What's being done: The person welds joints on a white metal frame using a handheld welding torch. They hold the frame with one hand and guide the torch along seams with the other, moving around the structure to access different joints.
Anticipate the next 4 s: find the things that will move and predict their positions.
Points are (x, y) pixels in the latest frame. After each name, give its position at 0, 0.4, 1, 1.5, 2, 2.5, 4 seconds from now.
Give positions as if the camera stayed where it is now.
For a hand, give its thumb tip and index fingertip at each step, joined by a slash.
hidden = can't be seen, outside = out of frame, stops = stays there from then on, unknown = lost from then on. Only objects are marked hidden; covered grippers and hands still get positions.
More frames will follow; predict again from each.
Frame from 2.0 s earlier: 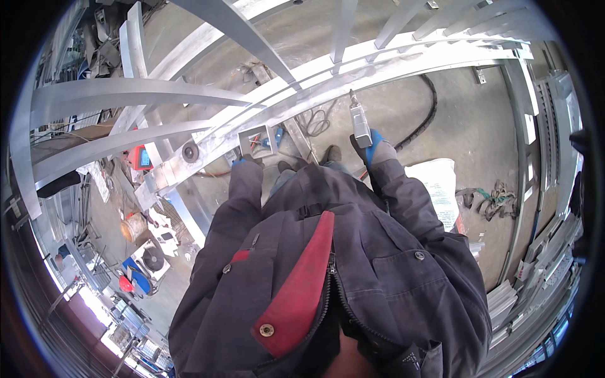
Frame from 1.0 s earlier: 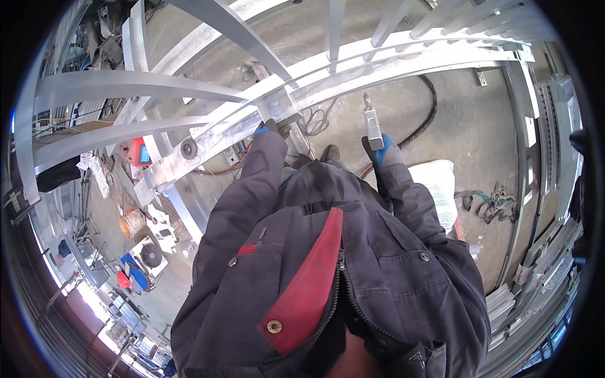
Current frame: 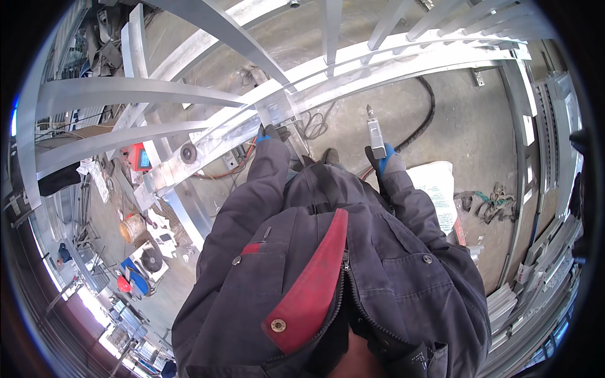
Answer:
silver handheld welding torch: (375, 137) (374, 137) (374, 137) (376, 137) (374, 137) (374, 139) (372, 150)
left hand: (268, 125)/(270, 123) (270, 124)/(272, 122) (268, 119)/(274, 121) (268, 121)/(271, 121) (266, 119)/(267, 120) (268, 119)/(274, 120) (255, 117)/(266, 118)
right hand: (367, 149)/(379, 149) (365, 150)/(376, 147) (364, 150)/(376, 149) (367, 150)/(378, 150) (365, 150)/(375, 151) (366, 150)/(374, 150) (362, 161)/(369, 158)

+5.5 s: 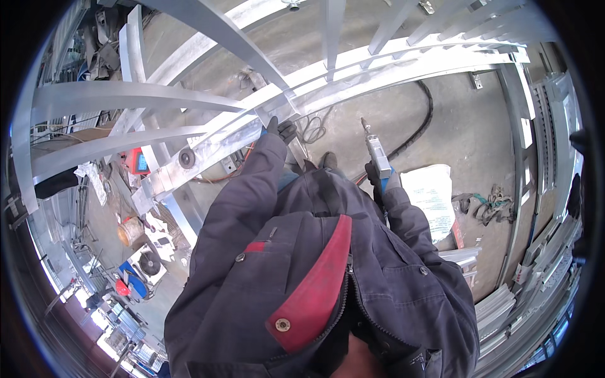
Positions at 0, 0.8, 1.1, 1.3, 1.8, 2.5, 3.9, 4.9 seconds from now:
silver handheld welding torch: (377, 154) (375, 150) (373, 149) (371, 150) (311, 170) (262, 146) (260, 138) (259, 134)
left hand: (269, 117)/(283, 121) (256, 117)/(261, 121) (229, 118)/(247, 129) (230, 116)/(248, 128) (183, 147)/(182, 142) (168, 128)/(167, 113) (157, 138)/(163, 116) (157, 128)/(154, 120)
right hand: (365, 167)/(370, 170) (363, 164)/(368, 168) (361, 162)/(366, 165) (357, 163)/(360, 162) (302, 185)/(303, 176) (253, 158)/(259, 155) (255, 147)/(255, 149) (256, 142)/(259, 147)

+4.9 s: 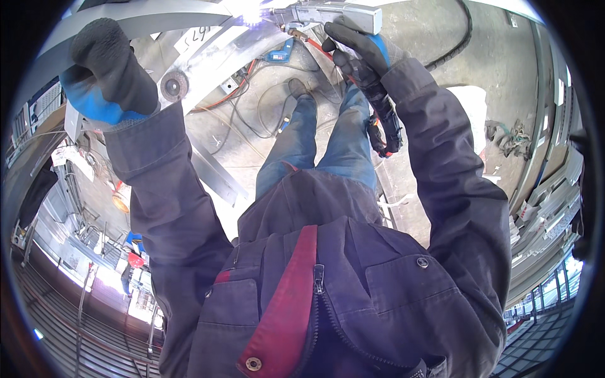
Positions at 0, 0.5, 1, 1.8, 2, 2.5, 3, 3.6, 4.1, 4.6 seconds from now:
silver handheld welding torch: (329, 17) (332, 23) (345, 53) (282, 46) (283, 44) (279, 45) (278, 46) (282, 51) (339, 91) (387, 117)
left hand: (99, 37)/(92, 29) (100, 48)/(96, 32) (109, 24)/(112, 7) (127, 11)/outside (128, 9)/outside (129, 12)/outside (128, 9)/outside (123, 10)/outside (133, 7)/outside (132, 13)/outside
right hand: (328, 30)/(324, 40) (333, 37)/(327, 45) (327, 81)/(333, 72) (299, 77)/(315, 64) (301, 74)/(316, 61) (291, 76)/(314, 64) (287, 76)/(313, 66) (292, 82)/(312, 73) (332, 128)/(356, 102) (375, 140)/(388, 116)

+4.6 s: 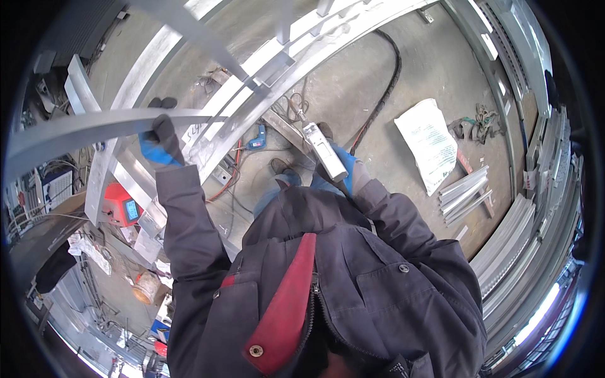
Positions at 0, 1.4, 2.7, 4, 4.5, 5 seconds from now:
silver handheld welding torch: (323, 151) (356, 69) (313, 65) (310, 65) (313, 67) (345, 66)
left hand: (163, 115)/(155, 101) (231, 51)/(189, 51) (203, 39)/(203, 48) (200, 41)/(193, 43) (203, 42)/(198, 46) (202, 46)/(198, 49)
right hand: (321, 169)/(325, 150) (354, 83)/(358, 82) (324, 83)/(332, 73) (322, 81)/(329, 75) (329, 81)/(332, 79) (353, 86)/(362, 78)

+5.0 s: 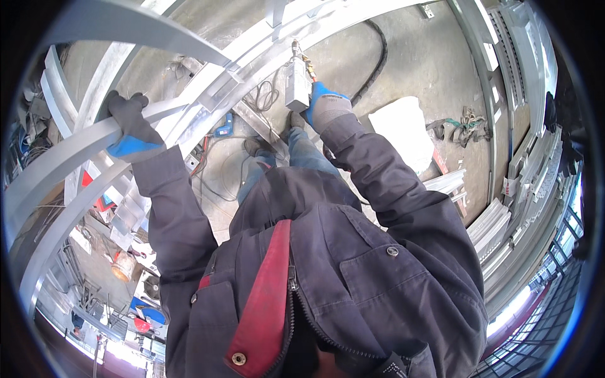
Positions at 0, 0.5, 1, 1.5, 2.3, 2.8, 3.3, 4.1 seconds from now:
silver handheld welding torch: (298, 82) (304, 50) (303, 49) (300, 48) (302, 51) (306, 54) (345, 67) (331, 28)
left hand: (129, 97)/(129, 97) (128, 102)/(129, 107) (122, 107)/(121, 106) (115, 108)/(123, 106) (118, 102)/(130, 104) (116, 106)/(121, 109) (125, 115)/(107, 122) outside
right hand: (303, 107)/(317, 95) (312, 74)/(324, 63) (311, 70)/(323, 61) (313, 67)/(321, 61) (316, 68)/(322, 63) (316, 74)/(327, 68) (349, 91)/(361, 80) (345, 49)/(345, 46)

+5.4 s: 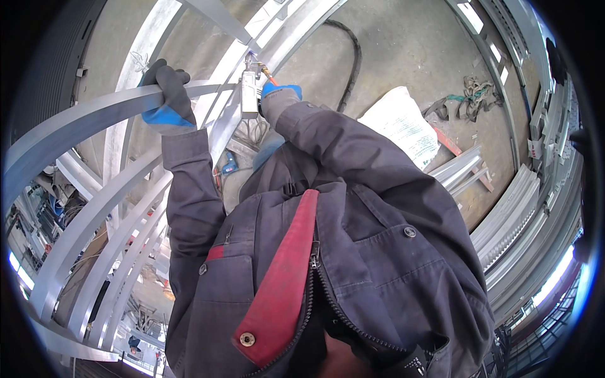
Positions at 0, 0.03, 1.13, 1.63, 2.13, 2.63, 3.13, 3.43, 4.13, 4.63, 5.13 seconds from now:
silver handheld welding torch: (250, 92) (250, 92) (283, 84) (276, 56) (275, 55) (277, 56) (281, 59) (285, 59) (312, 23) stops
left hand: (166, 68)/(164, 62) (166, 68)/(164, 62) (162, 71)/(156, 67) (170, 77)/(159, 75) (167, 78)/(155, 78) (166, 79)/(153, 79) (168, 79)/(154, 78) (166, 78)/(154, 78) (263, 100)/(257, 101) outside outside
right hand: (269, 102)/(269, 99) (269, 103)/(269, 99) (301, 102)/(304, 95) (294, 69)/(296, 64) (294, 71)/(296, 65) (295, 72)/(296, 67) (301, 75)/(301, 71) (304, 75)/(305, 71) (329, 37)/(333, 32) stops

